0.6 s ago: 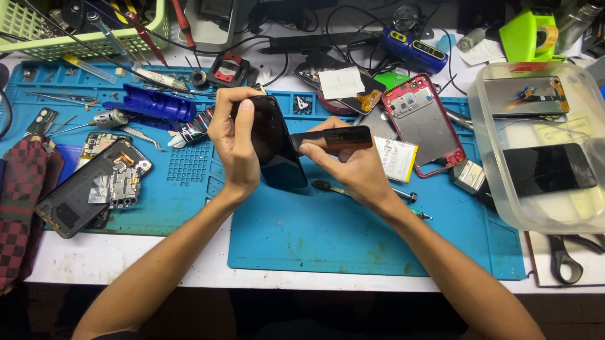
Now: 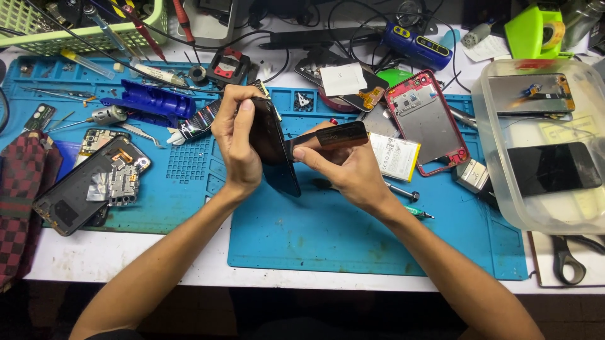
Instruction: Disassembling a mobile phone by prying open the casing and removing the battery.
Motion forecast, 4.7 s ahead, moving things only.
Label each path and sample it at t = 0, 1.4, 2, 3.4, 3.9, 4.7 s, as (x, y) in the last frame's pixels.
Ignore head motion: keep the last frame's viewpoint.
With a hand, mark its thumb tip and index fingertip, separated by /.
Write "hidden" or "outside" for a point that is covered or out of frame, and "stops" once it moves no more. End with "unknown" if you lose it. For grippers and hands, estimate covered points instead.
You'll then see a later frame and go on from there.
black smartphone: (272, 144) (283, 114) (296, 117) (285, 126) (289, 129) (290, 131)
flat metal pry tool: (329, 138) (345, 124) (348, 134) (364, 148) (352, 147) (352, 151)
left hand: (246, 101)/(268, 104) (295, 132)/(266, 64) (300, 143)/(285, 73) (313, 120)/(287, 91) (314, 125)/(293, 98) (314, 129)/(295, 101)
right hand: (296, 154)/(294, 145) (329, 131)/(329, 124) (322, 128)/(320, 131) (345, 143)/(363, 141) (337, 145)/(352, 139) (328, 144)/(335, 128)

